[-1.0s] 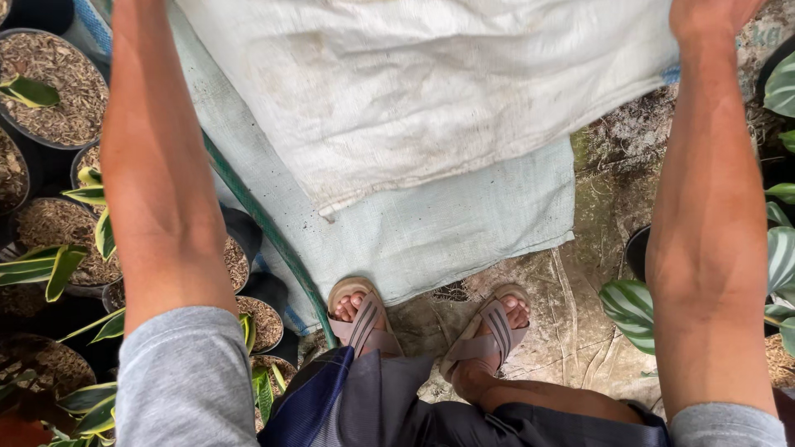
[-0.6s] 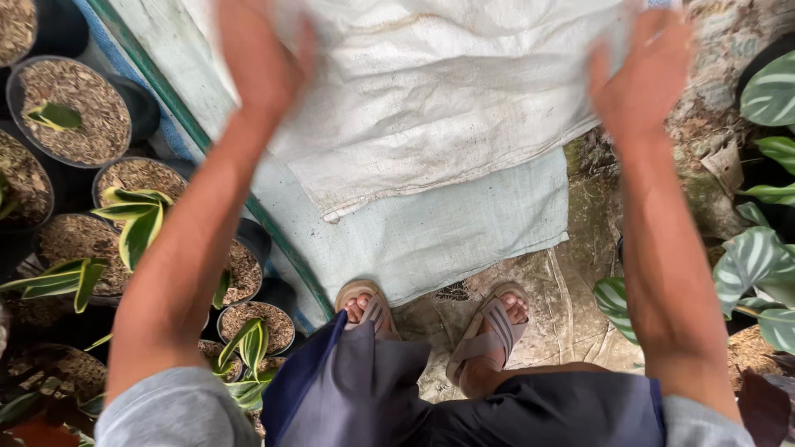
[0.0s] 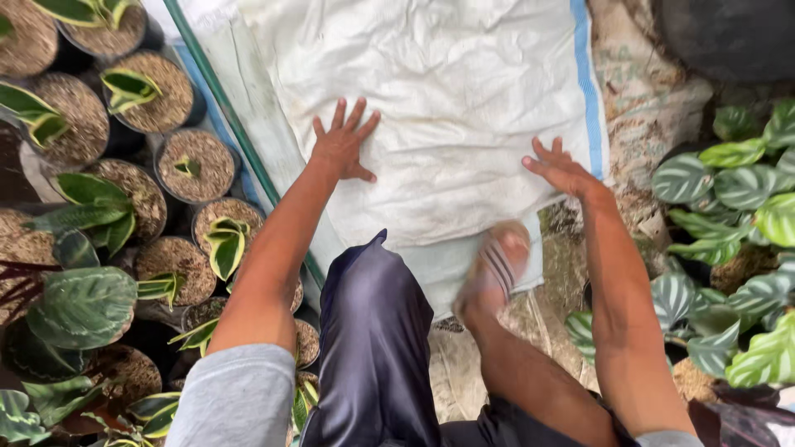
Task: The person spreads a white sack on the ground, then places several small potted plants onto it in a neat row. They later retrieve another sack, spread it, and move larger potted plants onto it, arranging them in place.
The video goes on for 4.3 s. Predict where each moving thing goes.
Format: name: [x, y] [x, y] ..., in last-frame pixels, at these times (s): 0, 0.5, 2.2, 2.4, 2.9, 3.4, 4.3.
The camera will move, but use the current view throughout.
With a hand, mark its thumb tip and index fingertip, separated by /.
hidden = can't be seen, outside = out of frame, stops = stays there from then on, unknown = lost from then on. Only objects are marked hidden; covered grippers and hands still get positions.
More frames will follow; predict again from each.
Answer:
white woven sack with blue stripe: [435, 106] [435, 106] [435, 106] [435, 106] [435, 106] [435, 106] [371, 28]
left hand: [370, 187]/[377, 113] [359, 161]/[371, 110] outside [357, 42]/outside [339, 13]/outside outside outside
right hand: [525, 160]/[537, 141] [535, 160]/[539, 137] outside outside outside outside outside

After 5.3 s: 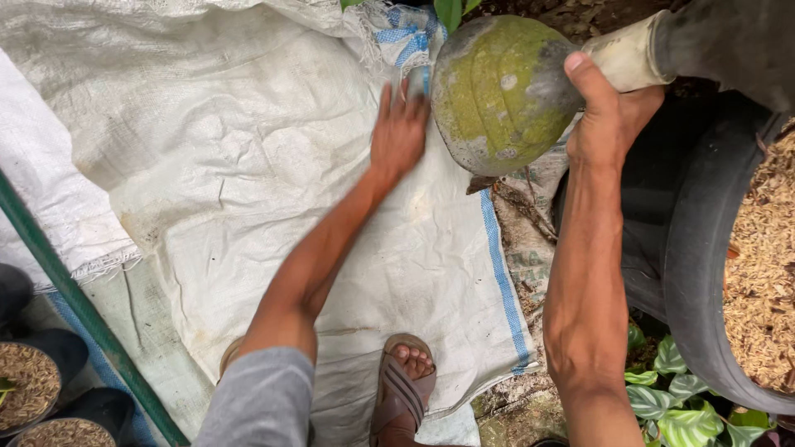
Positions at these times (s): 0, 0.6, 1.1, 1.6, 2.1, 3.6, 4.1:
white woven sack with blue stripe: [298, 186] [303, 208] stops
pedestal planter with mossy base and striped-leaf plant: [658, 52] [636, 64] [577, 83] [570, 63] [550, 77] [567, 100] [557, 111]
left hand: [422, 127]/[430, 105] [523, 228]/[523, 202] [467, 226]/[468, 216] [465, 184]/[451, 146] [538, 190]/[507, 90] [503, 142]/[489, 44] [369, 176]/[356, 143]
right hand: [580, 66]/[624, 39] [552, 89]/[583, 76] [494, 120]/[530, 99] [491, 131]/[513, 107] [507, 131]/[499, 105] [468, 155]/[510, 119] [388, 200]/[391, 184]

